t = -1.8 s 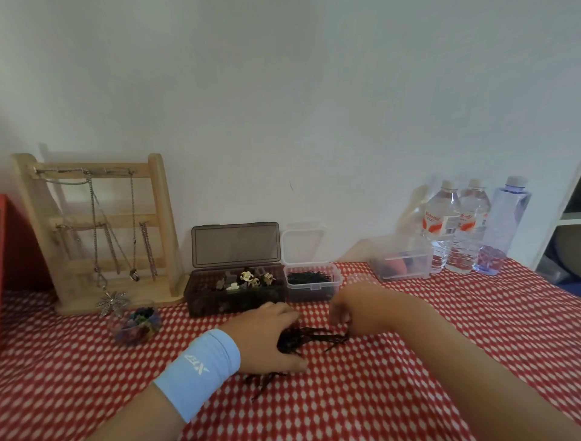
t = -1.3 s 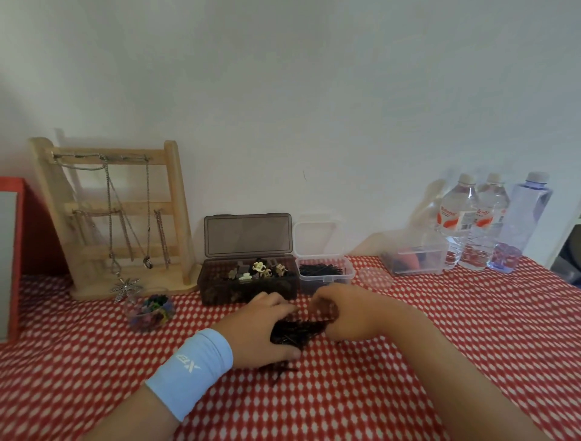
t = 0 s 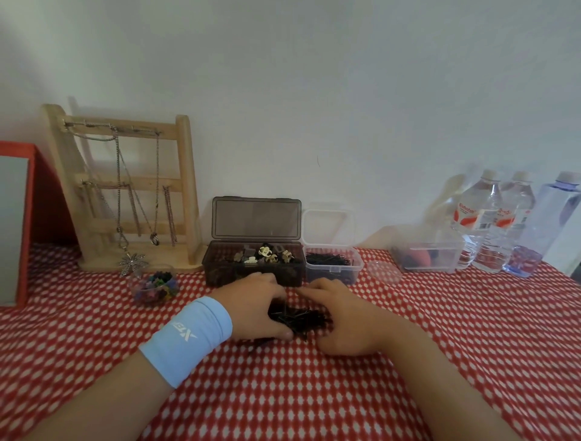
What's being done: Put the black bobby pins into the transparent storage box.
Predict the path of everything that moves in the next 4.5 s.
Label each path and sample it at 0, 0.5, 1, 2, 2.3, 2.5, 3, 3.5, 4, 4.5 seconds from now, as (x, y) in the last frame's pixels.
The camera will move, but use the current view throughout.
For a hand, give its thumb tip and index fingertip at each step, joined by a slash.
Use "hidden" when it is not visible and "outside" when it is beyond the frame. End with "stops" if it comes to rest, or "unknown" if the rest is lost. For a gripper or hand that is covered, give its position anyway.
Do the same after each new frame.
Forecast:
bunch of black bobby pins: (298, 318) (295, 315) (288, 314) (309, 298) (322, 295) (323, 280) (315, 285) (315, 280) (315, 292) (318, 292)
left hand: (297, 335)/(291, 303) (299, 329)/(299, 296) (293, 326)/(282, 310) (295, 289)/(301, 285) (279, 281)/(284, 282) (292, 297)/(294, 303) (308, 286)/(299, 290) (304, 282)/(313, 255) (305, 285)/(309, 255) (305, 277)/(318, 251)
right hand: (311, 336)/(291, 283) (298, 317)/(288, 297) (295, 316)/(285, 298) (308, 304)/(300, 308) (326, 297)/(318, 303) (329, 290)/(311, 291) (313, 269)/(300, 291) (308, 283)/(310, 296) (307, 303)/(298, 311) (320, 288)/(310, 300)

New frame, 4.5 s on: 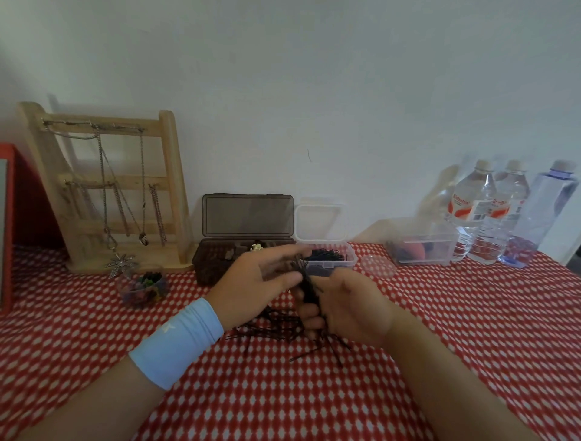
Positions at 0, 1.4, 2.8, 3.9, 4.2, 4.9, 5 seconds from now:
bunch of black bobby pins: (309, 289) (309, 295) (341, 252) (325, 246) (326, 231) (326, 251) (330, 253)
left hand: (296, 274)/(309, 247) (296, 270)/(316, 251) (303, 268)/(325, 277) (308, 216)/(325, 213) (304, 209)/(316, 207) (317, 246)/(323, 239) (325, 256)/(328, 241)
right hand: (311, 285)/(301, 297) (292, 286)/(290, 299) (332, 243)/(323, 244) (309, 243)/(308, 251) (322, 238)/(325, 243) (334, 241)/(324, 234) (332, 245)/(324, 244)

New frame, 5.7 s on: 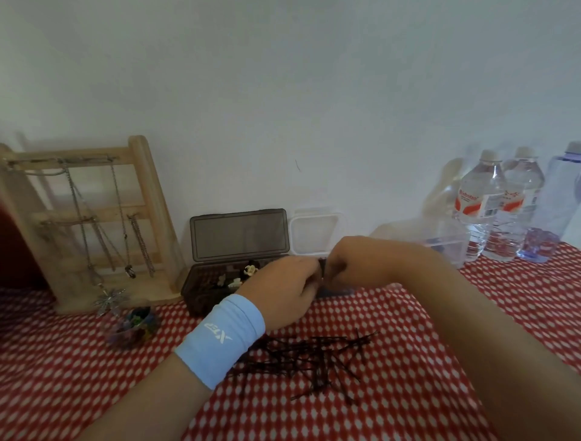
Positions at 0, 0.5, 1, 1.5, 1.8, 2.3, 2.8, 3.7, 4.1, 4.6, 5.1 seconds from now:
bunch of black bobby pins: (313, 355) (318, 350) (313, 350) (315, 353) (311, 349) (300, 351) (287, 353) (287, 319) (285, 314) (303, 290) (292, 307)
left hand: (317, 276)/(317, 283) (333, 372)/(337, 331) (315, 365)/(329, 332) (336, 381)/(322, 332) (312, 356)/(326, 338) (288, 358)/(293, 327) (272, 358)/(245, 345) (277, 328)/(267, 332) (278, 317)/(260, 328) (272, 289)/(280, 275) (276, 279)/(295, 262)
right hand: (330, 283)/(323, 287) (353, 344)/(335, 328) (324, 387)/(320, 339) (337, 360)/(322, 328) (334, 348)/(326, 344) (322, 350)/(302, 326) (291, 362)/(271, 346) (291, 325)/(287, 330) (286, 329)/(282, 340) (299, 301)/(291, 307) (285, 315)/(272, 324)

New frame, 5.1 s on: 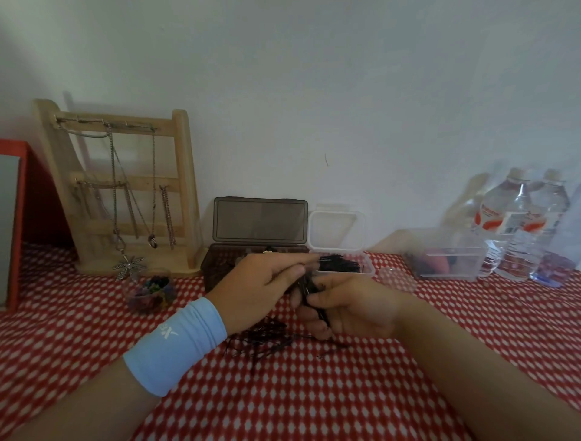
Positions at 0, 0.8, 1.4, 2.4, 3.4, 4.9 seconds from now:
bunch of black bobby pins: (310, 293) (323, 281) (340, 251) (320, 258) (320, 289) (350, 264)
left hand: (300, 263)/(319, 249) (303, 271)/(320, 253) (325, 296)/(326, 279) (307, 279)/(328, 271) (301, 274)/(323, 250) (349, 277)/(349, 249)
right hand: (305, 298)/(292, 305) (311, 282)/(304, 283) (328, 243)/(327, 238) (312, 258)/(301, 257) (302, 279)/(292, 286) (371, 260)/(362, 257)

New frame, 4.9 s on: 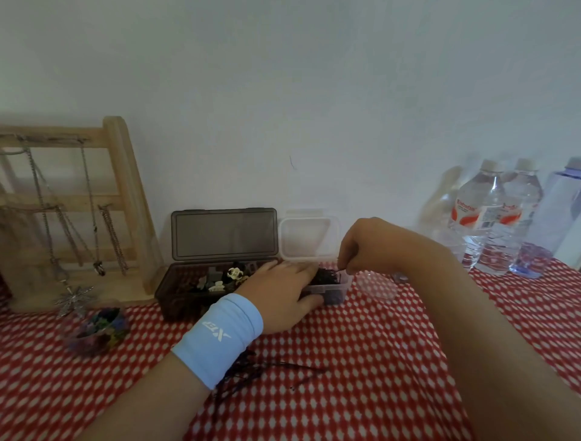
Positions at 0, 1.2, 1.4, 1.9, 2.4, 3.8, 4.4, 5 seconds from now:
bunch of black bobby pins: (243, 372) (230, 363) (225, 359) (223, 363) (244, 355) (265, 357) (271, 355) (271, 348)
left hand: (323, 291)/(322, 259) (215, 355)/(241, 323) (203, 409)/(225, 332) (162, 396)/(181, 340) (221, 356)/(233, 336) (253, 380)/(254, 341) (247, 368)/(251, 355) (265, 351)/(268, 341)
right hand: (347, 268)/(337, 267) (271, 361)/(257, 356) (242, 362)/(239, 337) (214, 402)/(209, 336) (237, 364)/(236, 349) (281, 363)/(263, 327) (266, 374)/(253, 348) (278, 356)/(265, 341)

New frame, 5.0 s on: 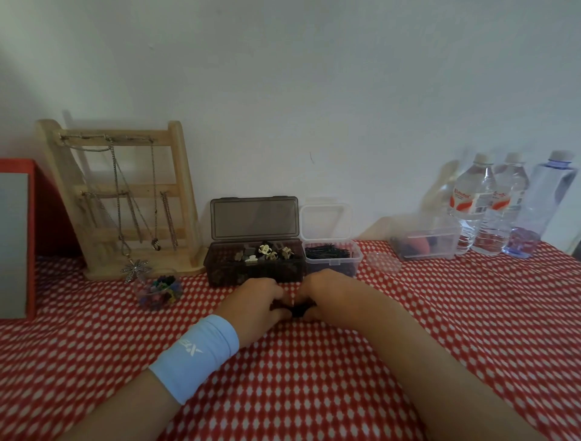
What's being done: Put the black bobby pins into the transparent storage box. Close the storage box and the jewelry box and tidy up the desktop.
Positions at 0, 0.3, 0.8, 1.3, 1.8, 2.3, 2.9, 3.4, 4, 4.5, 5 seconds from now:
bunch of black bobby pins: (296, 309) (291, 308) (298, 296) (319, 232) (328, 246) (328, 250) hidden hidden hidden hidden hidden
left hand: (294, 306)/(295, 300) (288, 304)/(290, 299) (291, 295)/(293, 286) (311, 227)/(317, 218) (321, 248)/(321, 239) (322, 260)/(328, 234) (328, 259)/(335, 248) (310, 249)/(316, 244) (324, 254)/(328, 246) (312, 217)/(319, 201) (322, 231)/(321, 239)
right hand: (303, 311)/(292, 302) (308, 309)/(299, 295) (314, 299)/(307, 295) (327, 237)/(322, 237) (341, 231)/(331, 228) (329, 244)/(319, 243) (333, 216)/(329, 220) (326, 235)/(319, 236) (344, 228)/(332, 229) (351, 214)/(346, 199) (333, 231)/(333, 239)

